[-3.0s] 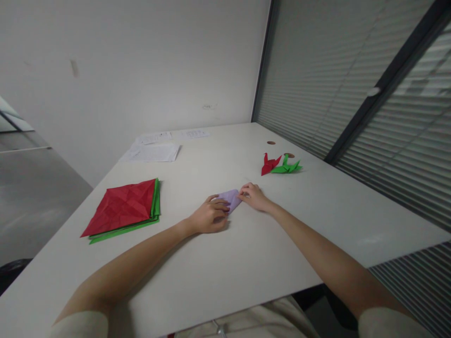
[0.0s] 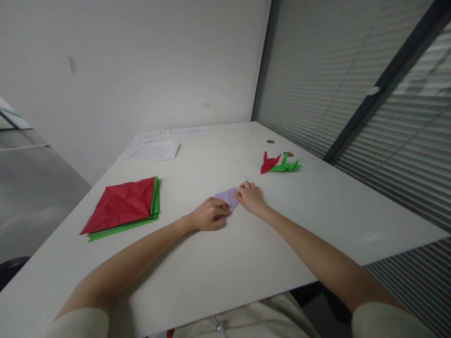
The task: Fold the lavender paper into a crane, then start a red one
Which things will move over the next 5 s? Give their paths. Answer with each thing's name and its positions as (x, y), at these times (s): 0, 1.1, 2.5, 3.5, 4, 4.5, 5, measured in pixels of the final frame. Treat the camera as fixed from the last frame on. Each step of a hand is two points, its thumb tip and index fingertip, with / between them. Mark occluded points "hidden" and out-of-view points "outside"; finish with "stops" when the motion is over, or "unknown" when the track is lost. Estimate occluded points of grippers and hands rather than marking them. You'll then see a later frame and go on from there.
right hand: (234, 195)/(238, 194) (234, 194)/(239, 196) (234, 194)/(238, 194) (235, 201)/(238, 194) (242, 190)/(236, 190) (237, 191)/(235, 188) (237, 196)/(236, 191)

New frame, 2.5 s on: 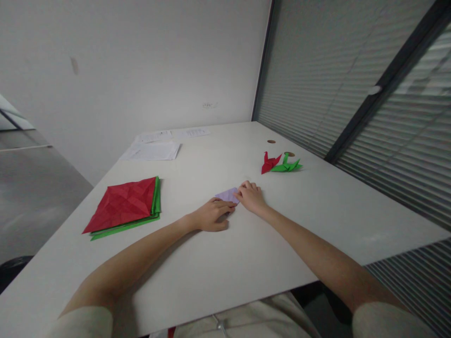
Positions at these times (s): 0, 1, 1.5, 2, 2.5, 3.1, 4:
lavender origami paper: (229, 197) (229, 197) (230, 197) (233, 199) (235, 201) (235, 203) (235, 205)
right hand: (235, 194)/(239, 194) (236, 201)/(239, 193) (242, 190)/(237, 190) (238, 191)/(236, 188) (237, 196)/(237, 191) (235, 197)/(227, 197) (237, 203)/(227, 204)

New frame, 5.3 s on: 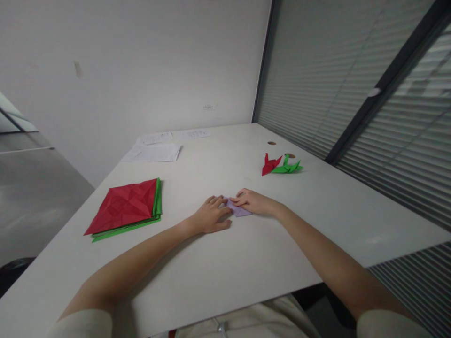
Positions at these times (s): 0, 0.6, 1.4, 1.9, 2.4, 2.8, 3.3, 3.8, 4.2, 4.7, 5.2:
left hand: (230, 223)/(233, 212) (230, 224)/(232, 207) (229, 225)/(232, 208) (229, 225)/(232, 208) (229, 225)/(233, 208) (229, 225)/(233, 209) (230, 225)/(233, 202) (230, 223)/(230, 200) (230, 223)/(230, 200) (230, 225)/(233, 206) (230, 233)/(241, 215)
right hand: (237, 205)/(229, 208) (238, 205)/(230, 207) (238, 205)/(229, 207) (239, 206)/(230, 206) (241, 207)/(235, 210) (239, 201)/(232, 201) (236, 203)/(235, 204) (239, 201)/(234, 204) (244, 202)/(239, 205) (236, 207)/(233, 200) (236, 198)/(235, 190)

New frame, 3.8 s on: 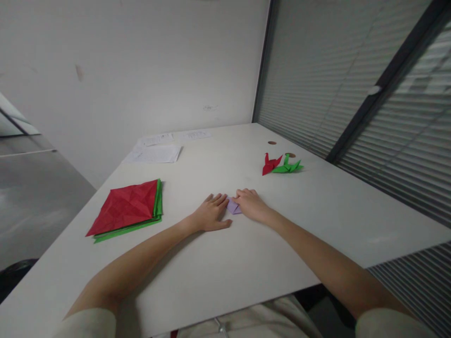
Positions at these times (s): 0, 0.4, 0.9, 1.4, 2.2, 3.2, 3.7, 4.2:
left hand: (231, 224)/(231, 200) (231, 223)/(231, 200) (231, 225)/(234, 207) (230, 233)/(241, 215) (235, 236)/(245, 215) (234, 226)/(235, 217) (229, 213)/(231, 212) (227, 208)/(231, 204)
right hand: (239, 201)/(235, 204) (245, 202)/(240, 206) (236, 207)/(234, 200) (237, 198)/(235, 191) (236, 197)/(236, 192) (240, 197)/(233, 198) (238, 215)/(229, 203) (232, 208)/(229, 206)

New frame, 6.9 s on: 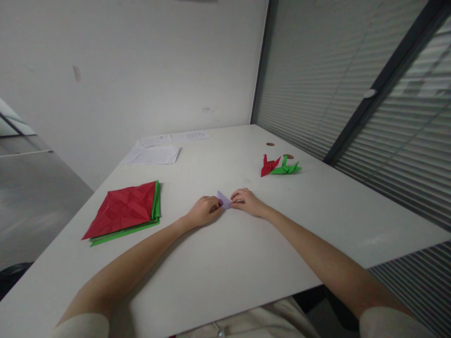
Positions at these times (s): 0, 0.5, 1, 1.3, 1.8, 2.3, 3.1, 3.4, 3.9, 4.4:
left hand: (223, 210)/(222, 211) (220, 206)/(223, 200) (222, 206)/(228, 197) (221, 208)/(227, 200) (222, 207)/(226, 205) (223, 208)/(225, 206) (222, 209)/(225, 205) (222, 209)/(226, 204) (224, 215)/(226, 202) (219, 205)/(221, 188)
right hand: (230, 206)/(230, 206) (227, 201)/(231, 204) (226, 199)/(232, 203) (226, 200)/(232, 203) (225, 200)/(232, 203) (225, 203)/(234, 201) (232, 198)/(234, 197) (235, 202)/(236, 197) (229, 207)/(225, 205) (230, 196)/(226, 196)

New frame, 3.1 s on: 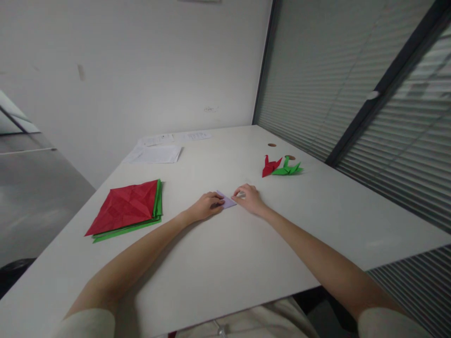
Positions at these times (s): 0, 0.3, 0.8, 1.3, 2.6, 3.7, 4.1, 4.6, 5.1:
left hand: (223, 208)/(226, 204) (222, 208)/(226, 203) (225, 214)/(227, 201) (220, 204)/(222, 188) (227, 214)/(228, 209) (226, 228)/(231, 214) (225, 217)/(229, 206) (223, 217)/(232, 208) (224, 219)/(232, 210)
right hand: (233, 197)/(234, 196) (235, 201)/(236, 197) (229, 207)/(225, 205) (231, 196)/(227, 196) (234, 210)/(229, 207) (233, 202)/(233, 205) (231, 202)/(233, 204) stops

